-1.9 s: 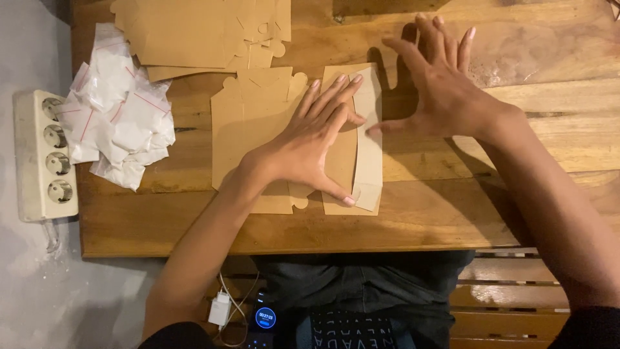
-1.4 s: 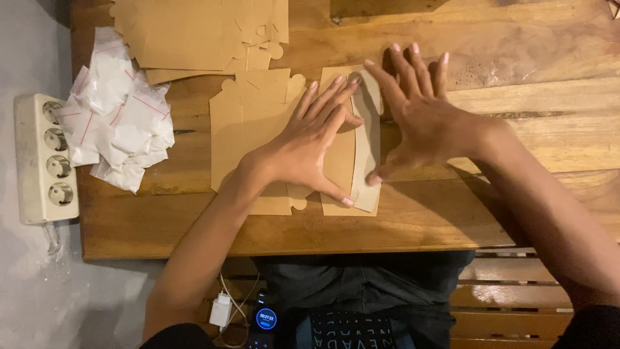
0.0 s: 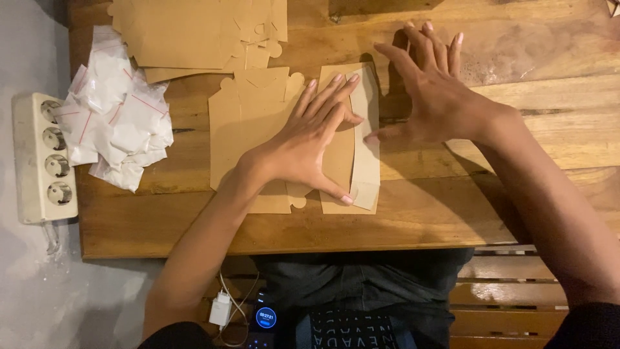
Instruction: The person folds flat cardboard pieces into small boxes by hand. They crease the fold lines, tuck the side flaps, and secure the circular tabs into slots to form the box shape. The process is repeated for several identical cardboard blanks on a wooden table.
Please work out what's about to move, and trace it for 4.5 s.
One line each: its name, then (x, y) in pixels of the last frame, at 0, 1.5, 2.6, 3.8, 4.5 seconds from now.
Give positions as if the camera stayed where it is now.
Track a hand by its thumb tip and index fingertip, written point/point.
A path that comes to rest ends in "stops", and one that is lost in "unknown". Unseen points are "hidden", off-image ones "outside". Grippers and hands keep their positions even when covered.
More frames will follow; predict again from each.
die-cut cardboard box blank: (294, 140) (299, 59) (276, 104) (296, 114) (299, 113)
left hand: (351, 208)/(358, 123) (13, 12)/outside (354, 152)/(346, 72) (355, 197)/(350, 74) (358, 197)/(353, 70)
right hand: (370, 149)/(371, 44) (399, 64)/(429, 44) (367, 147)/(343, 83) (367, 182)/(344, 87) (362, 209)/(337, 78)

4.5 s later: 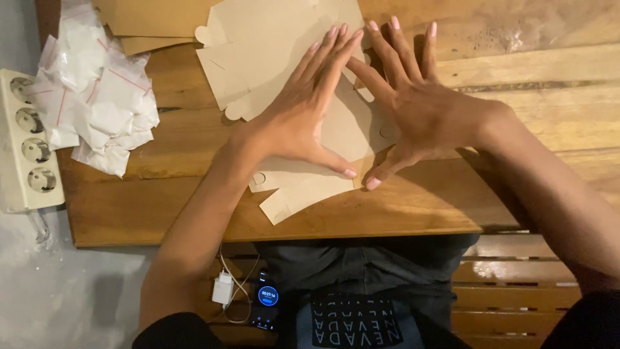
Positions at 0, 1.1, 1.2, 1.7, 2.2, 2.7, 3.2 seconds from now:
left hand: (361, 181)/(357, 37) (359, 185)/(362, 42) (361, 185)/(363, 41) (360, 185)/(361, 40) (359, 185)/(359, 43) (360, 187)/(357, 41) (300, 124)/(280, 41)
right hand: (365, 196)/(339, 47) (366, 198)/(349, 47) (365, 198)/(347, 45) (365, 175)/(353, 26) (366, 173)/(355, 22) (361, 179)/(348, 38) (361, 183)/(305, 99)

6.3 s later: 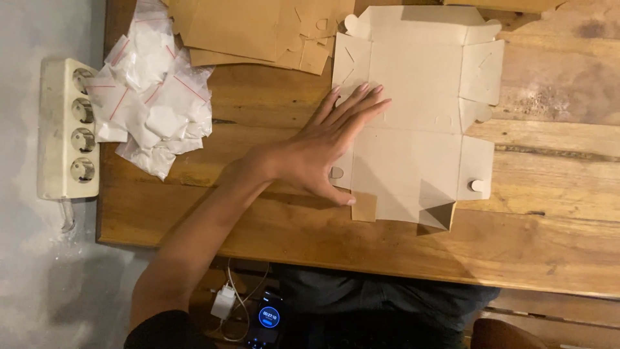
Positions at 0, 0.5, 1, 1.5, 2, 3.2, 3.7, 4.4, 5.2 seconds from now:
left hand: (357, 210)/(387, 102) (362, 201)/(393, 103) (358, 202)/(388, 103) (363, 215)/(388, 106) (359, 204)/(390, 107) (359, 202)/(393, 107) (363, 220)/(387, 104) (352, 207)/(387, 174) (374, 180)/(341, 174)

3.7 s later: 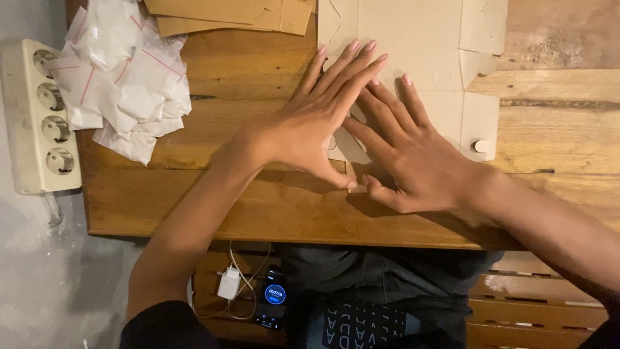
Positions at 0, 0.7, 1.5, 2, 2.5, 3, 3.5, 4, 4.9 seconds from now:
die-cut cardboard box blank: (409, 76) (410, 72) (412, 58) (412, 52) (423, 49) (425, 46) (425, 47) (424, 47) (422, 52)
left hand: (360, 191)/(380, 59) (348, 178)/(384, 139) (370, 146)/(333, 143) (390, 149)/(381, 141) (421, 193)/(446, 149) (428, 191)/(444, 151) (442, 193)/(439, 154) (442, 190)/(441, 153) (438, 190)/(437, 156)
right hand: (355, 184)/(337, 119) (461, 149)/(417, 151) (470, 165)/(453, 153) (469, 156)/(450, 153) (476, 131)/(451, 87) (454, 145)/(405, 39) (452, 178)/(392, 39) (453, 138)/(401, 35) (453, 152)/(394, 41)

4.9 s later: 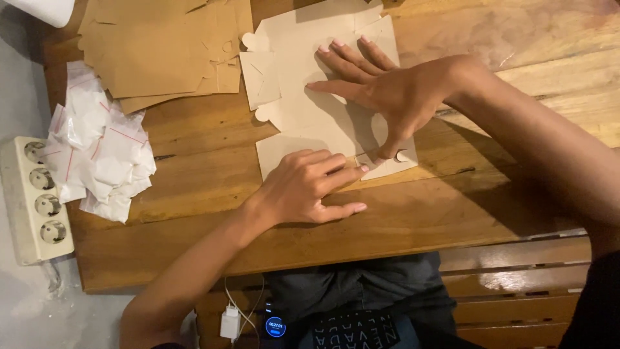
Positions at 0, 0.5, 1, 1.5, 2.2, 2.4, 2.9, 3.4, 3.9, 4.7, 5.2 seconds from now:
right hand: (383, 167)/(307, 85) (381, 168)/(307, 84) (381, 160)/(311, 81) (387, 183)/(305, 84) (376, 152)/(310, 85) (377, 160)/(310, 85) (385, 176)/(306, 84) (380, 160)/(309, 85) (376, 158)/(311, 85) (383, 178)/(304, 84) (380, 162)/(308, 85)

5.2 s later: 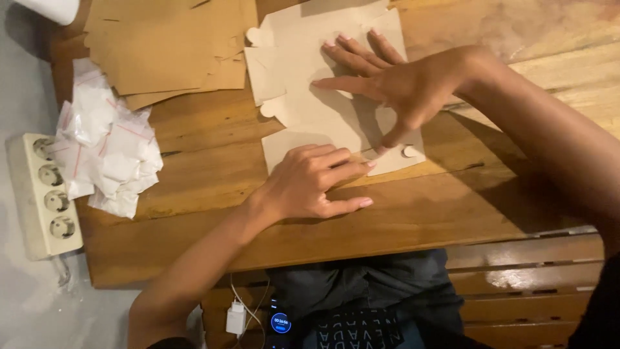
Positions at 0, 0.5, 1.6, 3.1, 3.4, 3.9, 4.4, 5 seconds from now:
die-cut cardboard box blank: (332, 87) (297, 99) (320, 95) stops
left hand: (372, 199)/(368, 170) (281, 148)/(299, 163) (293, 186)/(293, 149) (296, 176)/(300, 144) (295, 182)/(299, 141) (295, 172)/(300, 139) (293, 165)/(299, 140) (293, 187)/(303, 138)
right hand: (386, 158)/(313, 80) (318, 171)/(289, 94) (306, 177)/(289, 98) stops

